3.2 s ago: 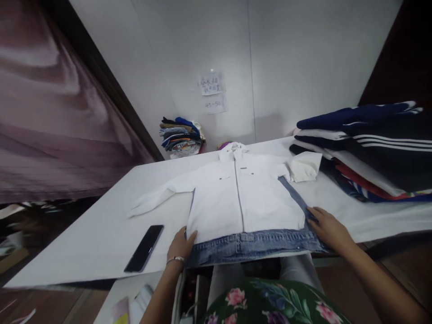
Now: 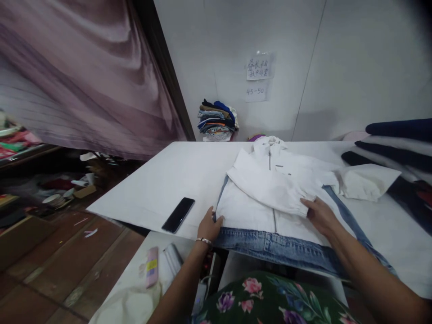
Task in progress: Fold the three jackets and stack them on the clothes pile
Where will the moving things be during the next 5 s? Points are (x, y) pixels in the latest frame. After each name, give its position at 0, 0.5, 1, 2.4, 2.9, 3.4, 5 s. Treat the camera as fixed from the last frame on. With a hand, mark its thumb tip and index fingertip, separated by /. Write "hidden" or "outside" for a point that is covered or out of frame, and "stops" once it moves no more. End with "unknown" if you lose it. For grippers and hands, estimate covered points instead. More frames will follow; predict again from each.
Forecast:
white jacket with denim trim: (280, 200) (290, 204) (298, 204) (298, 202) (298, 194) (294, 194) (293, 202)
left hand: (221, 217)/(214, 207) (250, 215)/(251, 200) (284, 229)/(290, 220) (259, 160)/(261, 163) unknown
right hand: (299, 199)/(300, 191) (347, 104)/(323, 110) (417, 51)/(374, 83) (267, 240)/(258, 231) (263, 226)/(253, 206) (261, 232)/(252, 208) (279, 242)/(274, 221)

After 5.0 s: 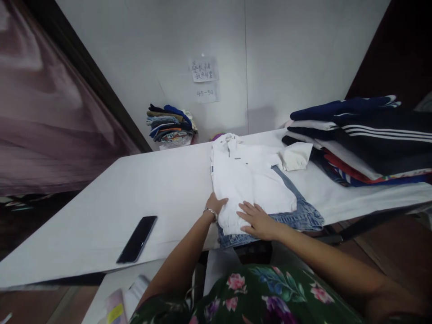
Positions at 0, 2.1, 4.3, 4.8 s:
white jacket with denim trim: (251, 187) hidden (233, 202) (243, 194)
right hand: (244, 226)/(238, 209) (280, 191)/(281, 182) (261, 150)/(267, 147) unknown

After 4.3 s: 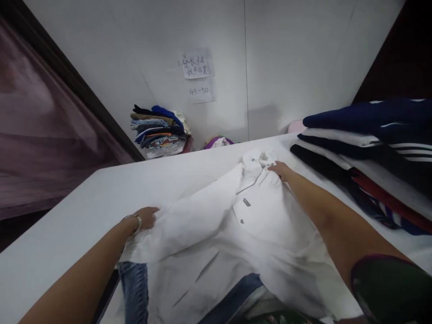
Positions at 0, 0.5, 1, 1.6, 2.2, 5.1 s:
white jacket with denim trim: (233, 234) (245, 219) (244, 217) (242, 205) (244, 207) (237, 199)

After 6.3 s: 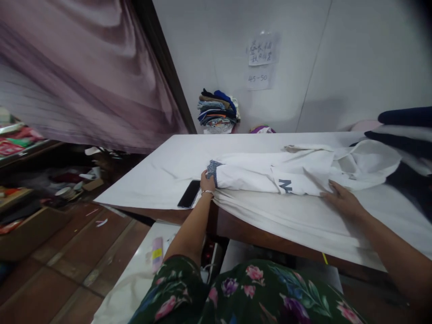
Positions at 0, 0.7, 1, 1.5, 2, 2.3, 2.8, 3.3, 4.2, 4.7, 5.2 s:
white jacket with denim trim: (283, 173) (283, 178) (278, 179) (277, 180) (278, 181) (276, 181) (276, 179) (275, 179) (274, 181) stops
left hand: (212, 175)/(207, 170) (202, 185)/(201, 181) (215, 176)/(214, 166) (230, 178)/(224, 171) (238, 186)/(234, 177) (237, 187)/(234, 177) (237, 186)/(234, 177) (232, 183)/(246, 177) (219, 137)/(226, 138) unknown
right hand: (323, 192)/(325, 184) (340, 192)/(339, 185) (309, 186)/(307, 170) (302, 193)/(303, 183) (311, 154)/(308, 145) (311, 153)/(309, 154) (297, 133)/(292, 141) (260, 206)/(253, 191) (321, 188)/(314, 186) (327, 188)/(317, 186) (337, 192)/(331, 189)

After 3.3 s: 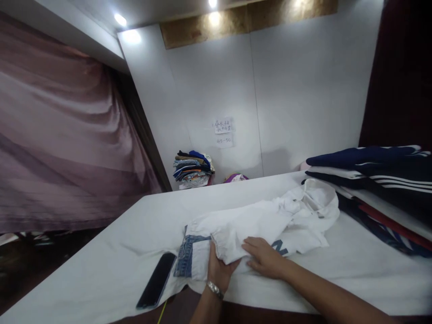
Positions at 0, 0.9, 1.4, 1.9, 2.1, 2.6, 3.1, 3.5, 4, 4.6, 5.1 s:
white jacket with denim trim: (257, 229) (257, 231) (255, 232) (256, 231) (257, 233) (258, 235) (261, 232) (259, 233) (258, 233) (258, 236) (256, 239)
left hand: (215, 244)/(229, 233) (197, 196)/(204, 195) unknown
right hand: (250, 267)/(239, 249) (299, 227)/(294, 227) (304, 227)/(296, 226) (313, 229)/(308, 226) (313, 228)/(310, 226) (310, 229)/(302, 221) (254, 235)/(254, 222) (243, 234)/(244, 219) unknown

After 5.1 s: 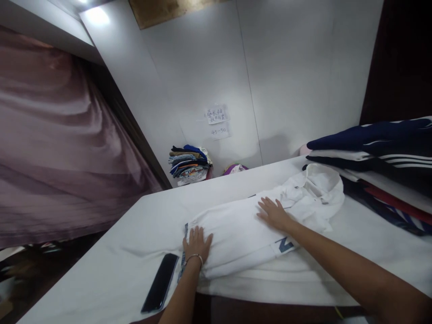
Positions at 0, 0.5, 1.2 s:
right hand: (260, 215)/(259, 205) (284, 222)/(282, 210) (293, 223)/(293, 212)

